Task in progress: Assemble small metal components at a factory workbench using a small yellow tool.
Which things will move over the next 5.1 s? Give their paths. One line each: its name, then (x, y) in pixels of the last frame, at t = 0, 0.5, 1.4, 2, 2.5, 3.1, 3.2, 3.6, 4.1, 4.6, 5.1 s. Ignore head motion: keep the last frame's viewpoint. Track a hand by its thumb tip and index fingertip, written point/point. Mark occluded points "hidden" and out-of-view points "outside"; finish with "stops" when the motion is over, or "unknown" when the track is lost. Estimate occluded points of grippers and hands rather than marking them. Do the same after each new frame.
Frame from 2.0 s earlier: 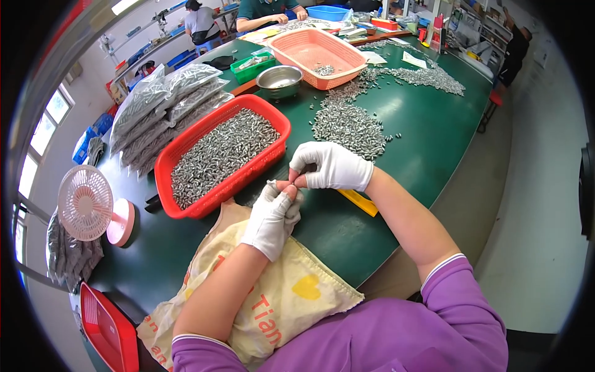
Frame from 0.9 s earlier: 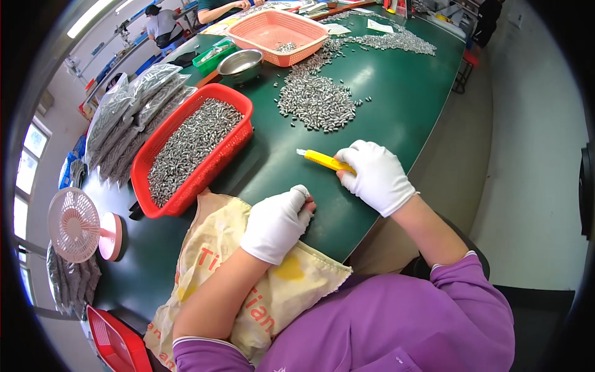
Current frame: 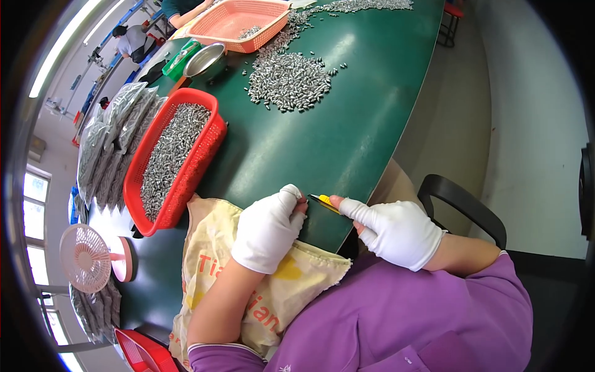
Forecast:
yellow utility knife: (332, 204) (324, 177) (311, 133) hidden hidden (277, 132) (277, 132) (277, 132) (277, 132) (277, 132) hidden
left hand: (298, 209)/(296, 203) (302, 210)/(295, 206) (263, 168)/(266, 172) (247, 159)/(252, 167) (247, 158)/(255, 168) (227, 161)/(239, 156) (225, 158)/(238, 156) (229, 155)/(242, 156) (229, 153)/(246, 155) (233, 156)/(248, 157) (230, 160)/(235, 163)

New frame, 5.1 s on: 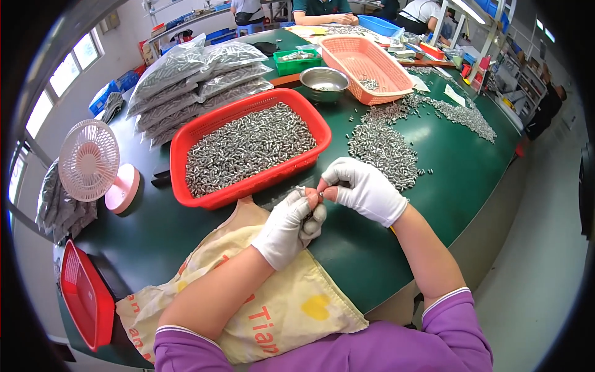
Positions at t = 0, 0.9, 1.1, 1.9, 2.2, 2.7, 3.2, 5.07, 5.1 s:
yellow utility knife: hidden hidden hidden hidden (381, 210) (403, 227) (384, 286) (362, 273) (362, 273)
left hand: (315, 193)/(314, 198) (312, 191)/(315, 197) (311, 191)/(314, 197) (316, 194)/(318, 195) (338, 220)/(337, 219) (338, 255)/(338, 252) (332, 259)/(332, 253) (329, 262)/(332, 258) (329, 262)/(332, 258)
right hand: (324, 195)/(325, 190) (326, 197)/(323, 187) (328, 192)/(325, 184) (336, 183)/(334, 173) (383, 224)/(392, 206) (410, 249)/(418, 235) (389, 308)/(394, 279) (372, 310)/(368, 277) (372, 310)/(368, 277)

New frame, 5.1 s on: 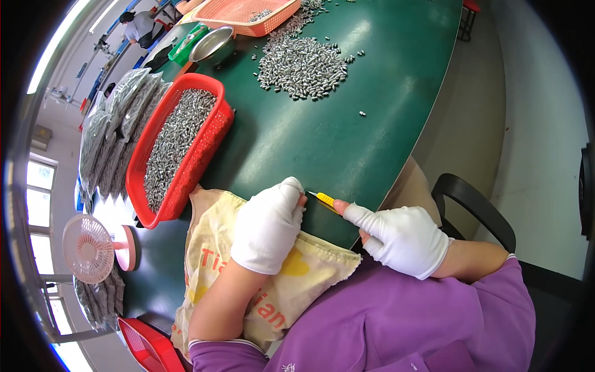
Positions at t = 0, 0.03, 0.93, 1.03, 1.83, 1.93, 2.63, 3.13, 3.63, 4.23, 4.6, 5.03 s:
yellow utility knife: (329, 202) (329, 202) (386, 47) (383, 49) (392, 62) stops
left hand: (297, 205)/(294, 200) (296, 206)/(295, 200) (298, 197)/(292, 192) (297, 196)/(291, 192) (292, 181)/(287, 177) (294, 177)/(288, 175) (303, 176)/(300, 178) (297, 180)/(295, 182) (298, 183)/(295, 183) stops
right hand: (371, 235)/(341, 202) (370, 235)/(341, 202) (396, 64)/(387, 54) (386, 67)/(384, 60) (329, 146)/(322, 132) (314, 164)/(303, 148) (310, 179)/(308, 168) (306, 185)/(305, 173) stops

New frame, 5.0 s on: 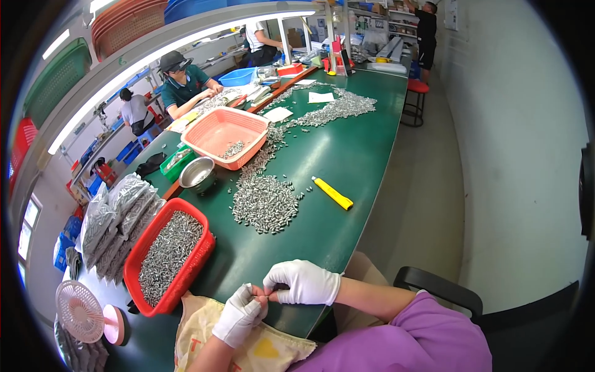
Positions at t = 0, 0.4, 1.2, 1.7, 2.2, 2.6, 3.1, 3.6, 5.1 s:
left hand: (267, 296)/(264, 296) (267, 298)/(264, 298) (262, 288)/(261, 290) (260, 287)/(265, 290) (266, 292)/(268, 292) (267, 294)/(268, 292) (269, 290)/(271, 290) (234, 270)/(246, 268) (230, 266)/(245, 265)
right hand: (272, 298)/(270, 290) (273, 300)/(269, 291) (276, 287)/(270, 277) (276, 287)/(275, 281) (275, 289)/(272, 283) (276, 290)/(275, 284) (276, 289)/(275, 283) (235, 225)/(232, 221) (228, 247)/(227, 240)

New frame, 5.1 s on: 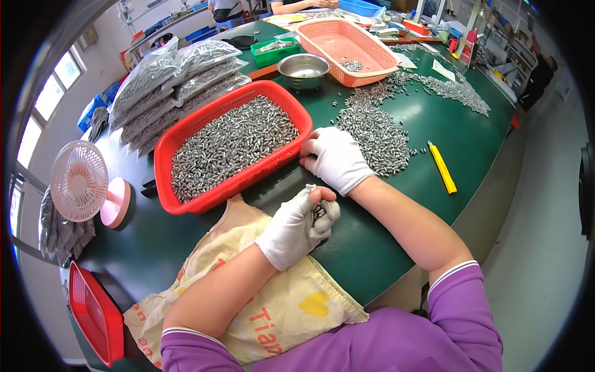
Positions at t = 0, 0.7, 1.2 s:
handful of small metal parts: (318, 211) (308, 205) (306, 207)
left hand: (315, 189)/(332, 195) (307, 185)/(311, 187) (305, 183)/(311, 188)
right hand: (305, 162)/(308, 155) (318, 186)/(315, 179) (324, 188)/(316, 176)

